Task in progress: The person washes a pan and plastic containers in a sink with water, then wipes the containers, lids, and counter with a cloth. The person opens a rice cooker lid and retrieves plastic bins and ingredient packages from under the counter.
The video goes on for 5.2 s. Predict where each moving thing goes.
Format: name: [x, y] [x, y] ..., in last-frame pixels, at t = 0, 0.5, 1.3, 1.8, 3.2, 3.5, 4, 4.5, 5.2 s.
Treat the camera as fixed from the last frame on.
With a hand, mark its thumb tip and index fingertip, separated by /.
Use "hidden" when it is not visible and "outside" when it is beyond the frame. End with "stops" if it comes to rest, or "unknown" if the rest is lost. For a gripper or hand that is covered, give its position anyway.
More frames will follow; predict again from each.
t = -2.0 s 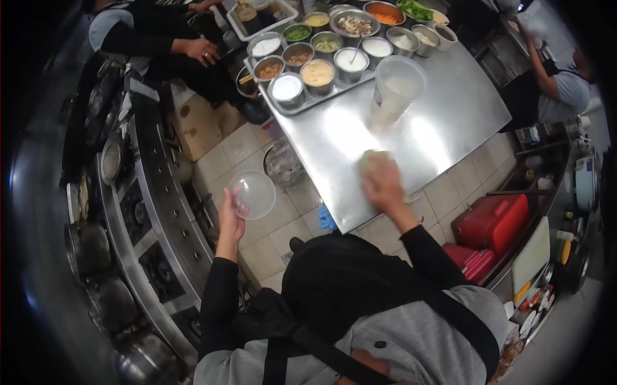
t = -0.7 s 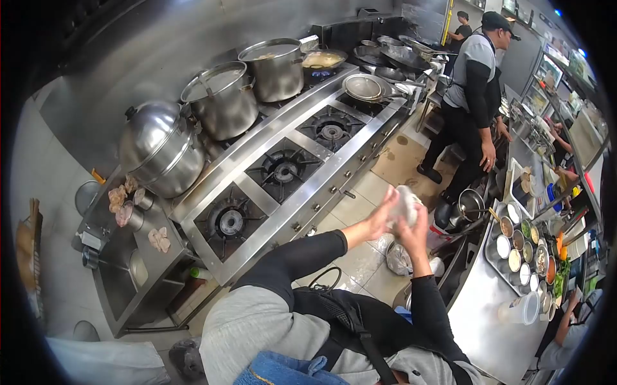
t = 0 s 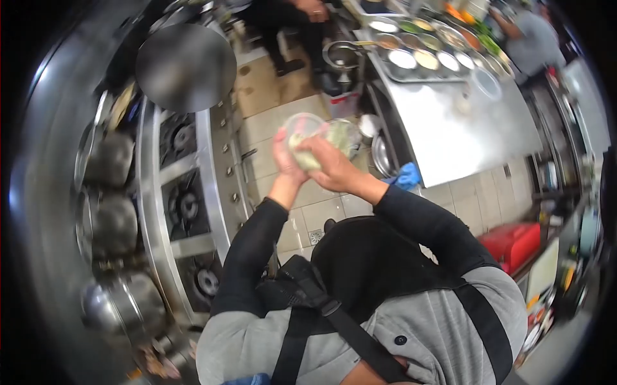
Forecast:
clear round plastic lid: [305, 138] [452, 94] [464, 86] [343, 84] [551, 166] [559, 167] [583, 203] [580, 241] [580, 240]
light green cloth: [307, 154] [454, 157] [515, 141] [457, 147] hidden hidden hidden hidden hidden
tall clear plastic container: [479, 90] [479, 90] [462, 100] [352, 95] [544, 175] [553, 171] [577, 204] [574, 240] [575, 238]
left hand: [280, 130]/[307, 118] [446, 76]/[445, 74] [462, 73]/[459, 75] [335, 72]/[332, 75] [555, 158]/[551, 160] [562, 160]/[559, 161] [584, 199]/[582, 199] [592, 208]/[591, 209] [601, 214]/[600, 213]
right hand: [314, 166]/[303, 149] [448, 174]/[452, 154] [511, 146]/[512, 142] [459, 158]/[456, 148] [526, 247]/[525, 248] [549, 220]/[548, 222] [584, 212]/[583, 216] [581, 246]/[579, 248] [584, 239]/[580, 242]

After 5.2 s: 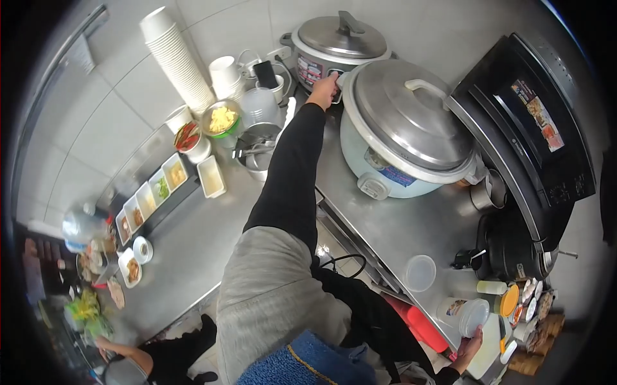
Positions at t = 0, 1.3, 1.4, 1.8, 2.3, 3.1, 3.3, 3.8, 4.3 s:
large steel rice cooker lid: [410, 114] [410, 114] [410, 125] [387, 105] [353, 86] [405, 129] [403, 126] [406, 129] [417, 131]
left hand: [337, 73]/[337, 82] [420, 100]/[414, 88] [418, 109]/[413, 95] [407, 83]/[397, 74] [362, 57]/[354, 51] [419, 106]/[412, 92] [420, 107]/[413, 93] [419, 107]/[412, 95] [449, 154]/[461, 146]
right hand: [481, 326]/[478, 322] [486, 321]/[483, 318] stops

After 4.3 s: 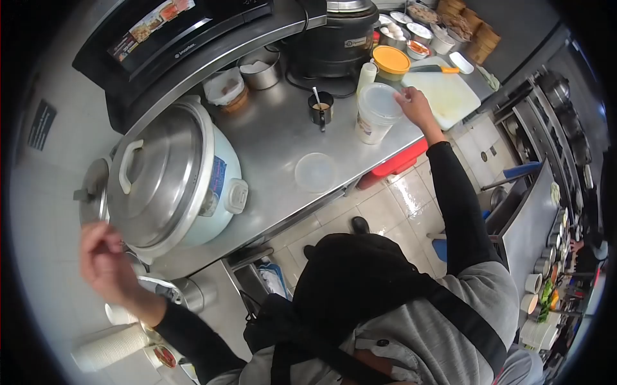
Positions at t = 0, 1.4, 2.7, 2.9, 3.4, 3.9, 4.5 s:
clear round plastic lid: [382, 102] [397, 118] stops
tall clear plastic container: [376, 116] [376, 111] [376, 111] [378, 118] [408, 88] [403, 57] [384, 38]
white paper towel: hidden hidden [407, 67] [375, 99] [404, 65] [394, 31] [401, 45]
left hand: [103, 247]/[101, 222] [258, 53]/[250, 50] [377, 102]/[373, 97] [369, 100]/[367, 100] [429, 107]/[420, 83] [408, 40]/[385, 34] [403, 44]/[374, 32]
right hand: [395, 97]/[406, 94] [434, 186]/[436, 186] [411, 74]/[413, 54] [379, 97]/[372, 90] [409, 67]/[398, 61] [402, 48]/[392, 36] [420, 51]/[402, 38]

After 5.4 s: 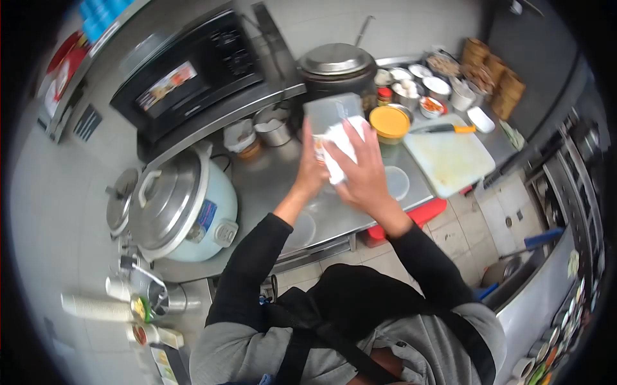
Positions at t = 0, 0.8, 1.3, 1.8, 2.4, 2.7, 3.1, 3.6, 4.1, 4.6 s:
tall clear plastic container: [336, 133] [326, 149] [333, 164] [351, 142] [329, 139] [328, 140] [327, 137] [317, 161] [346, 193] [336, 181]
white paper towel: [343, 146] [360, 116] [348, 140] [358, 146] [378, 99] [385, 129] [375, 154] [363, 193] [344, 190] [405, 161]
left hand: [331, 151]/[298, 118] [309, 165]/[310, 140] [304, 164]/[333, 161] [330, 157]/[325, 136] [316, 161]/[324, 158] [320, 166]/[331, 165] [313, 159]/[313, 152] [298, 164]/[296, 152] [336, 184]/[331, 175] [313, 180]/[314, 173]
right hand: [340, 175]/[329, 144] [361, 129]/[350, 116] [356, 161]/[342, 144] [358, 166]/[358, 143] [397, 111]/[393, 106] [382, 134]/[382, 119] [394, 143]/[394, 131] [364, 207]/[364, 195] [355, 200]/[348, 187] [405, 174]/[401, 154]

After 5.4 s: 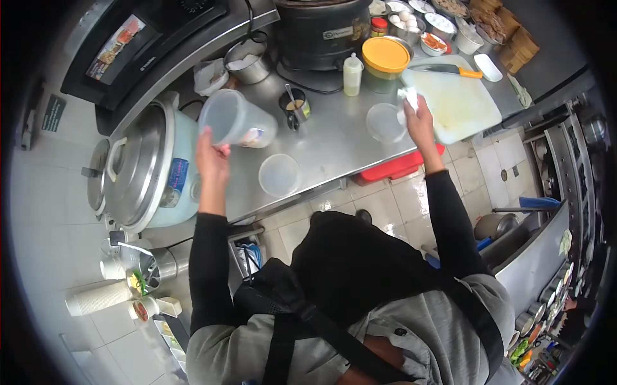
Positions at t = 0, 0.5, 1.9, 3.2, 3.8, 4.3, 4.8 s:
clear round plastic lid: [387, 122] [387, 122] [311, 135] [304, 120] [299, 123] [321, 146] [259, 152]
white paper towel: [408, 102] [336, 166] [327, 141] [297, 157] [372, 121] [353, 139] [380, 147]
left hand: [207, 129]/[212, 129] [305, 172]/[312, 176] [296, 130]/[312, 125] [253, 133]/[313, 109] [267, 129]/[308, 110] [313, 136]/[340, 125] [243, 155]/[245, 145]
right hand: [403, 101]/[404, 94] [345, 181]/[334, 167] [327, 160]/[322, 137] [326, 165]/[309, 162] [382, 125]/[370, 114] [347, 163]/[353, 144] [377, 151]/[380, 146]

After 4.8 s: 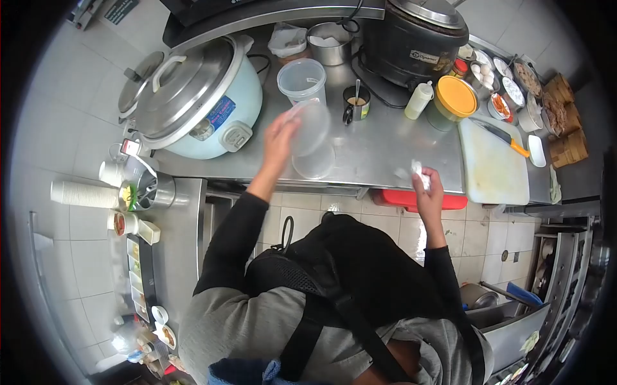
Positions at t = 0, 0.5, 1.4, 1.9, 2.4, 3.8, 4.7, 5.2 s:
clear round plastic lid: [307, 128] [280, 127] [282, 128] [282, 128] [282, 128] [282, 128] [282, 128] hidden
white paper towel: [419, 175] [406, 147] hidden hidden hidden hidden hidden hidden
blue plastic bin with white printed package: hidden hidden [247, 227] [247, 227] [247, 227] [246, 234] [273, 269] [177, 333]
left hand: [296, 122]/[301, 114] [279, 149]/[273, 132] [317, 271]/[317, 273] [370, 245]/[366, 243] [364, 289]/[352, 283] [303, 279]/[303, 278] [280, 295]/[281, 293] [191, 355]/[201, 345]
right hand: [415, 178]/[419, 174] [399, 155]/[406, 140] [458, 236]/[455, 240] [475, 269]/[476, 267] [469, 236]/[467, 239] [251, 217]/[254, 219] [298, 238]/[295, 237] [178, 291]/[183, 288]

